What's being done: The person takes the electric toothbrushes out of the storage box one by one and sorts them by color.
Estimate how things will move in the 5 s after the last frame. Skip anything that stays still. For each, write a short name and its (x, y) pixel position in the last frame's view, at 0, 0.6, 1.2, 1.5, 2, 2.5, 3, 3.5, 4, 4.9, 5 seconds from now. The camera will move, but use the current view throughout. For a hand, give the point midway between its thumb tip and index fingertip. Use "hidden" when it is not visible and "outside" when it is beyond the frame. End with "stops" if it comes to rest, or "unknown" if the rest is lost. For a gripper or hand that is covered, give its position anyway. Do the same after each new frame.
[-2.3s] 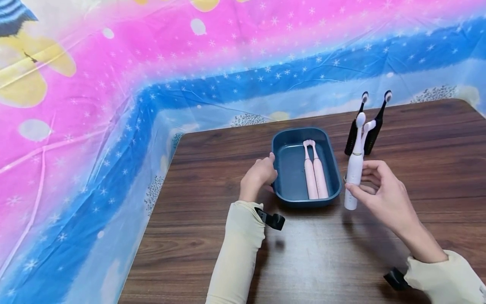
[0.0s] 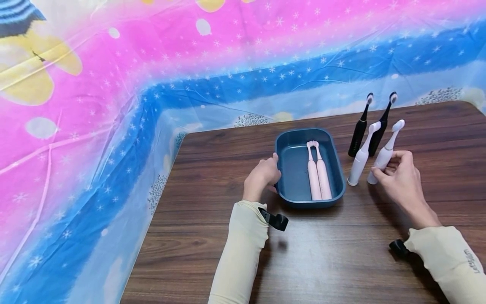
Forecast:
pink electric toothbrush: (313, 171) (313, 171) (313, 171) (313, 171) (313, 171) (313, 171) (313, 171) (311, 171) (296, 171) (289, 173) (289, 173)
right hand: (370, 161) (371, 162) (381, 167) (385, 173) (360, 174) (328, 171) (310, 168) (302, 171) (291, 173) (282, 179) (283, 179)

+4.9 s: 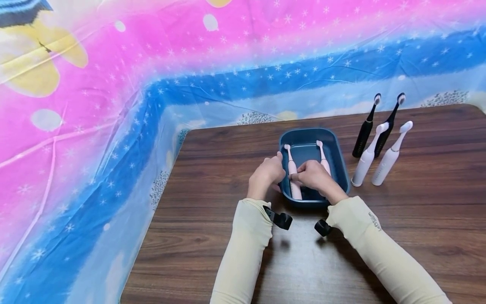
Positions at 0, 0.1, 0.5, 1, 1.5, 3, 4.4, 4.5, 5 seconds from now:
pink electric toothbrush: (293, 172) (293, 172) (296, 171) (302, 164) (312, 162) (438, 166) (421, 143) (419, 142) (414, 139)
right hand: (286, 178) (287, 178) (288, 173) (295, 164) (304, 163) (415, 173) (405, 145) (403, 144) (397, 145)

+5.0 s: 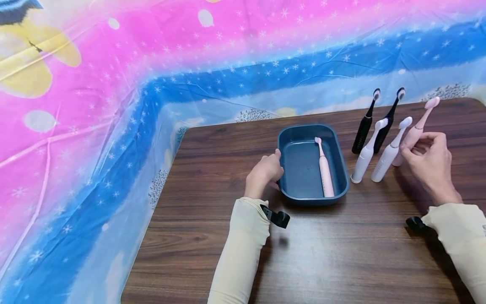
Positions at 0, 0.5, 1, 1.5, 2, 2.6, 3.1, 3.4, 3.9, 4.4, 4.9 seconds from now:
pink electric toothbrush: (324, 168) (324, 168) (324, 168) (324, 168) (324, 168) (324, 168) (324, 167) (320, 166) (294, 170) (292, 170) (295, 167)
right hand: (397, 141) (399, 143) (417, 148) (424, 155) (378, 166) (323, 164) (310, 170) (310, 170) (289, 175) (281, 177) (286, 171)

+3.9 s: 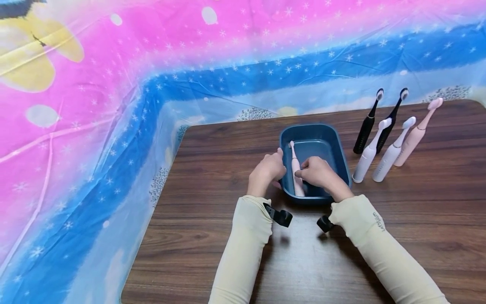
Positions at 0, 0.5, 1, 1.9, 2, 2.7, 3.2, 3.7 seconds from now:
pink electric toothbrush: (296, 170) (294, 169) (297, 166) (326, 153) (333, 156) (394, 167) (446, 155) (437, 147)
right hand: (291, 174) (283, 177) (287, 170) (315, 158) (322, 160) (375, 175) (419, 158) (417, 148)

